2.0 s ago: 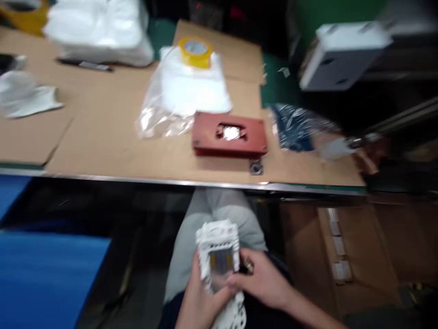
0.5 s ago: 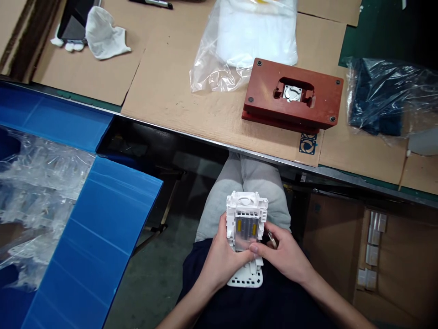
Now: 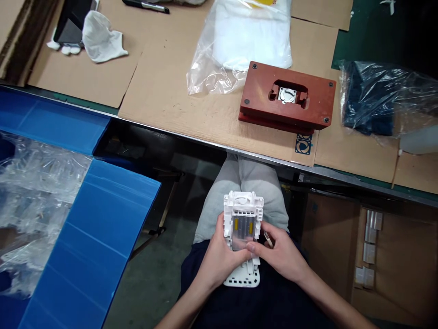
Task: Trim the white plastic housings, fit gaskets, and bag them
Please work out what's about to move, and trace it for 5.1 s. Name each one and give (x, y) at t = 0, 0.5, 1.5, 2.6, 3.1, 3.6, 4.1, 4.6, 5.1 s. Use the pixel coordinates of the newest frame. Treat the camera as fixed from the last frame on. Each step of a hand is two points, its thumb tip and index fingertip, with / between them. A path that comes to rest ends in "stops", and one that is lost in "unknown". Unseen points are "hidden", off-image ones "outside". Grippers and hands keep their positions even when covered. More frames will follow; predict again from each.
white plastic housing: (242, 238) (241, 236) (244, 240) (230, 217) (221, 194) (218, 197) (220, 197) stops
utility knife: (268, 239) (267, 237) (274, 230) (314, 140) (352, 168) (265, 201) (261, 199) stops
dark square gasket: (303, 143) (303, 143) (303, 143) (302, 142) (313, 147) (224, 199) (222, 195) stops
left hand: (258, 248)/(238, 212) (256, 246)/(237, 212) (257, 241)/(236, 210) (239, 197)/(226, 186) (232, 196)/(216, 186) (226, 202)/(210, 197) (229, 204)/(211, 199) (229, 202)/(213, 198) (227, 199)/(213, 198)
right hand: (249, 244)/(243, 225) (247, 241)/(242, 223) (252, 230)/(246, 211) (308, 139)/(305, 137) (322, 157)/(328, 148) (237, 197)/(241, 176) (233, 193)/(239, 173) (234, 193)/(241, 173) (236, 193)/(241, 174)

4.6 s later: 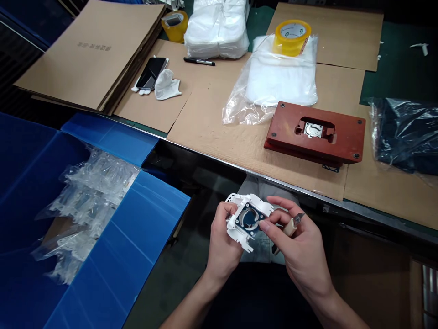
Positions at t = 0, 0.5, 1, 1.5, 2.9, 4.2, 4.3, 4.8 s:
white plastic housing: (246, 220) (247, 219) (247, 219) (239, 213) (241, 216) (269, 182) (297, 174) (382, 95)
utility knife: (289, 229) (289, 227) (288, 227) (278, 242) (287, 232) (340, 202) (328, 229) outside
dark square gasket: (250, 219) (251, 219) (251, 218) (249, 218) (253, 222) (224, 166) (243, 158) hidden
left hand: (253, 227)/(239, 220) (252, 223)/(240, 220) (254, 224)/(240, 221) (247, 224)/(235, 220) (245, 222)/(238, 222) (264, 177)/(244, 160) (285, 167)/(259, 145) (275, 180)/(273, 171)
right hand: (261, 220)/(267, 200) (263, 220)/(268, 201) (263, 219)/(268, 199) (253, 229)/(258, 238) (265, 217)/(270, 224) (336, 186)/(316, 182) (373, 183)/(334, 178) outside

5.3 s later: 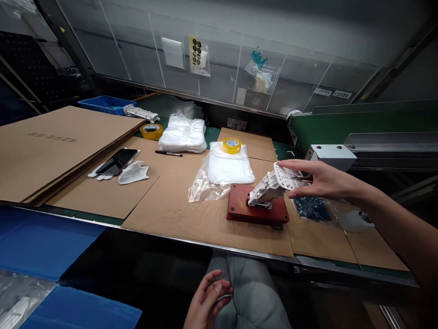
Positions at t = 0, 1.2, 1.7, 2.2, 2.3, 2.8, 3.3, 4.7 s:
white plastic housing: (274, 186) (239, 221) (203, 286) outside outside outside outside (203, 323)
utility knife: (303, 178) (303, 187) (222, 195) (210, 238) (210, 270) outside (257, 284) outside
dark square gasket: hidden hidden hidden outside outside outside (190, 319) hidden
clear plastic bag: (206, 184) (206, 184) (204, 185) (203, 212) (204, 233) (231, 296) (252, 275) (210, 292)
left hand: (220, 279)/(221, 273) (230, 240)/(225, 221) unknown
right hand: (287, 195)/(275, 164) (279, 193)/(270, 186) (192, 214)/(193, 204) (186, 249)/(190, 247) (185, 288)/(190, 284) (235, 308)/(239, 320) (238, 285)/(233, 283) outside

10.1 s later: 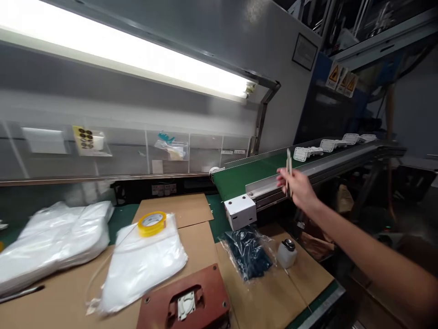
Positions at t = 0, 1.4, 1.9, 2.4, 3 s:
utility knife: (289, 172) (303, 135) (277, 222) outside outside
white plastic housing: (307, 153) (302, 134) (284, 225) hidden hidden
right hand: (279, 169)/(277, 173) (287, 144)/(287, 146) unknown

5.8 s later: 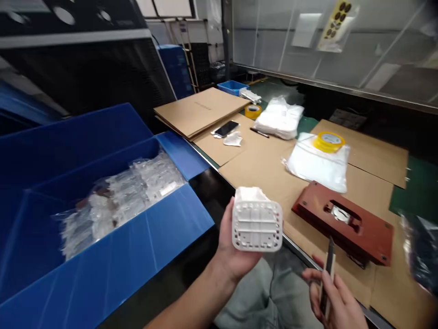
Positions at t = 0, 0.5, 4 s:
utility knife: (328, 277) (329, 290) (323, 303)
white plastic housing: (256, 219) (258, 206) (244, 229)
left hand: (239, 200)/(267, 201) (236, 195)/(256, 187) (267, 299)/(264, 266)
right hand: (325, 275)/(316, 262) (323, 284)/(316, 272) outside/(329, 305)

